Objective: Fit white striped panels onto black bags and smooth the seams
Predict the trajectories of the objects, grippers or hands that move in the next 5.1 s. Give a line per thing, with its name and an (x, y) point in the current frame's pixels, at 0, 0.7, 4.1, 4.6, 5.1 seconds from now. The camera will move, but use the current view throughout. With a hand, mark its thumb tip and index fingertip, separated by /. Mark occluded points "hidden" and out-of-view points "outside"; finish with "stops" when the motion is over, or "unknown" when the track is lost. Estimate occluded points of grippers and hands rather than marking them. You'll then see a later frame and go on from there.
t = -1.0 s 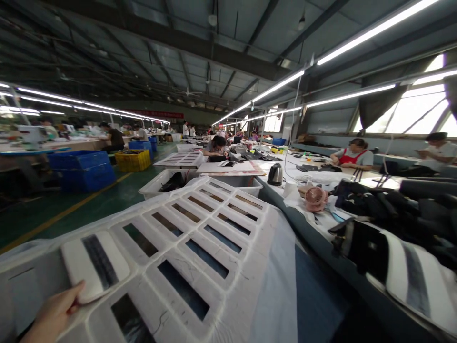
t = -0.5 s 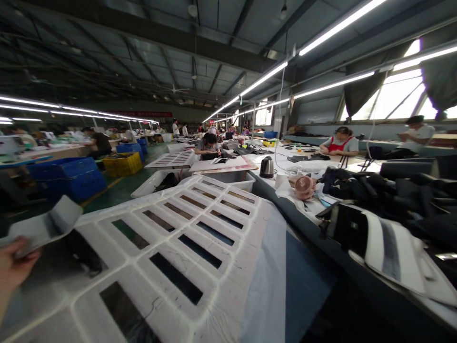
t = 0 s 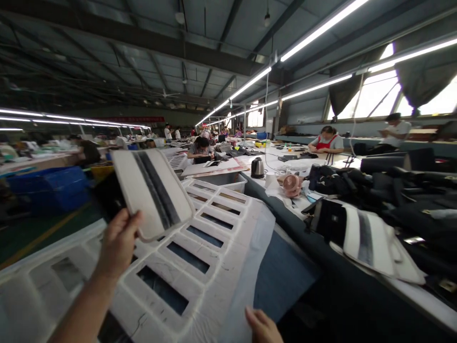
white panel with dark stripe: (154, 192) outside outside outside outside
left hand: (142, 210)/(144, 210) (365, 312)/outside outside unknown

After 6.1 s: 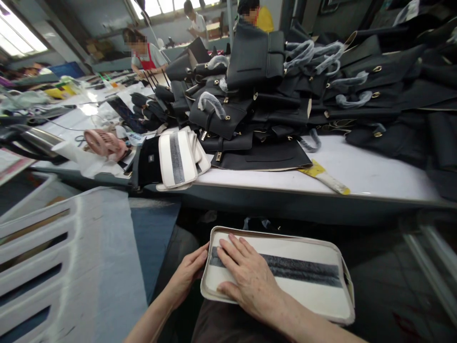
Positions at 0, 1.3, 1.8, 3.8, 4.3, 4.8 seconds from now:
white panel with dark stripe: (278, 271) (280, 268) (266, 271) (270, 261) (277, 267) (279, 263)
black bag with wrapped handle: (263, 232) (265, 230) (265, 231) (279, 236) (277, 234) (276, 232)
left hand: (208, 253)/(213, 241) (214, 251)/(216, 238) (215, 248)/(212, 231) (328, 291)/(335, 275) (334, 290)/(341, 282) (332, 288)/(353, 283)
right hand: (217, 290)/(216, 250) (220, 286)/(220, 240) (266, 232)/(260, 232) (377, 318)/(342, 285) unknown

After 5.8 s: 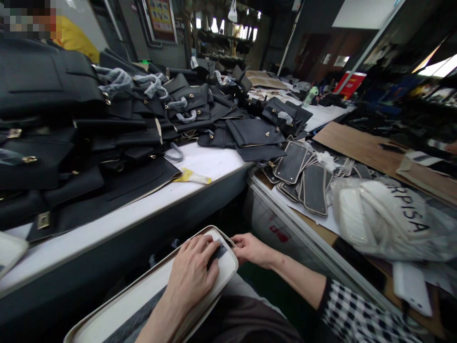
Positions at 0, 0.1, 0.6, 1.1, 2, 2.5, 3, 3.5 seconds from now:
white panel with dark stripe: (154, 299) (154, 299) (154, 301) (153, 301) (152, 294) (154, 290) (171, 285) (168, 289)
left hand: (213, 259)/(222, 246) (214, 259)/(222, 246) (213, 261)/(226, 249) (215, 264)/(226, 249) (208, 255)/(218, 248) (205, 241)/(214, 237) (209, 225)/(218, 227) (203, 229)/(219, 232)
right hand: (229, 255)/(225, 251) (231, 257)/(231, 260) (243, 259)/(247, 266) (242, 257)/(246, 263) (228, 248)/(224, 241) (228, 248)/(222, 240) (228, 249)/(220, 241) (226, 249)/(218, 243)

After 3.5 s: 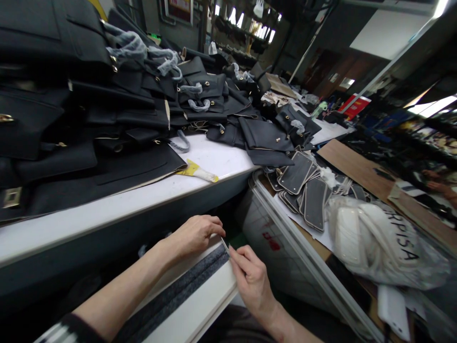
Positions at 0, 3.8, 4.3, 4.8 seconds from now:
white panel with dark stripe: (166, 301) (205, 271) (177, 300) (158, 318)
black bag with wrapped handle: hidden hidden (150, 258) (136, 274)
left hand: (209, 233)/(226, 239) (192, 258)/(201, 240) (161, 272)/(175, 254) (112, 304)/(123, 292)

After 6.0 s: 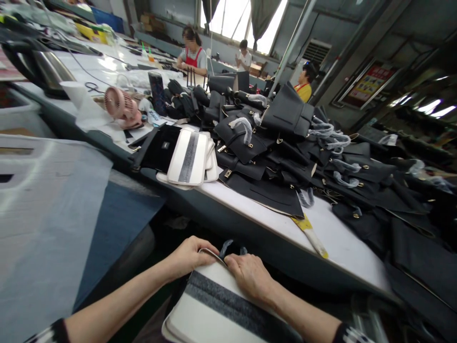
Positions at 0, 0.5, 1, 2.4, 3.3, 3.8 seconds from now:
white panel with dark stripe: (230, 309) (227, 310) (242, 314) (241, 306) (248, 312) (246, 308)
black bag with wrapped handle: (227, 255) (226, 248) (243, 253) (246, 266) (259, 275) (259, 275)
left hand: (213, 260)/(218, 256) (211, 264)/(219, 259) (220, 254)/(215, 256) (239, 262)/(237, 257) outside outside
right hand: (228, 258)/(227, 270) (213, 258)/(207, 256) (216, 255)/(216, 261) (250, 273)/(244, 261) outside outside

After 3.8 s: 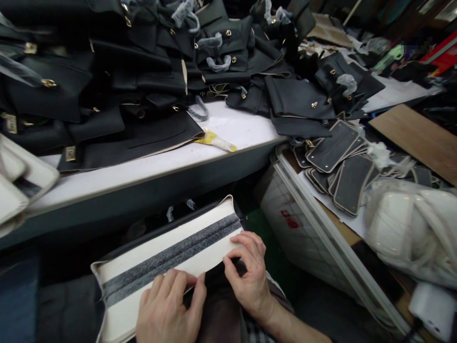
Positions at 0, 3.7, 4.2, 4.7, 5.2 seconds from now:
left hand: (200, 279)/(192, 290) (238, 247)/(235, 254) (229, 257)/(232, 262) (201, 279)/(203, 282) (175, 306)/(180, 299)
right hand: (233, 258)/(231, 260) (246, 240)/(240, 239) (250, 280)/(238, 262) (227, 288)/(220, 268) (214, 300)/(202, 283)

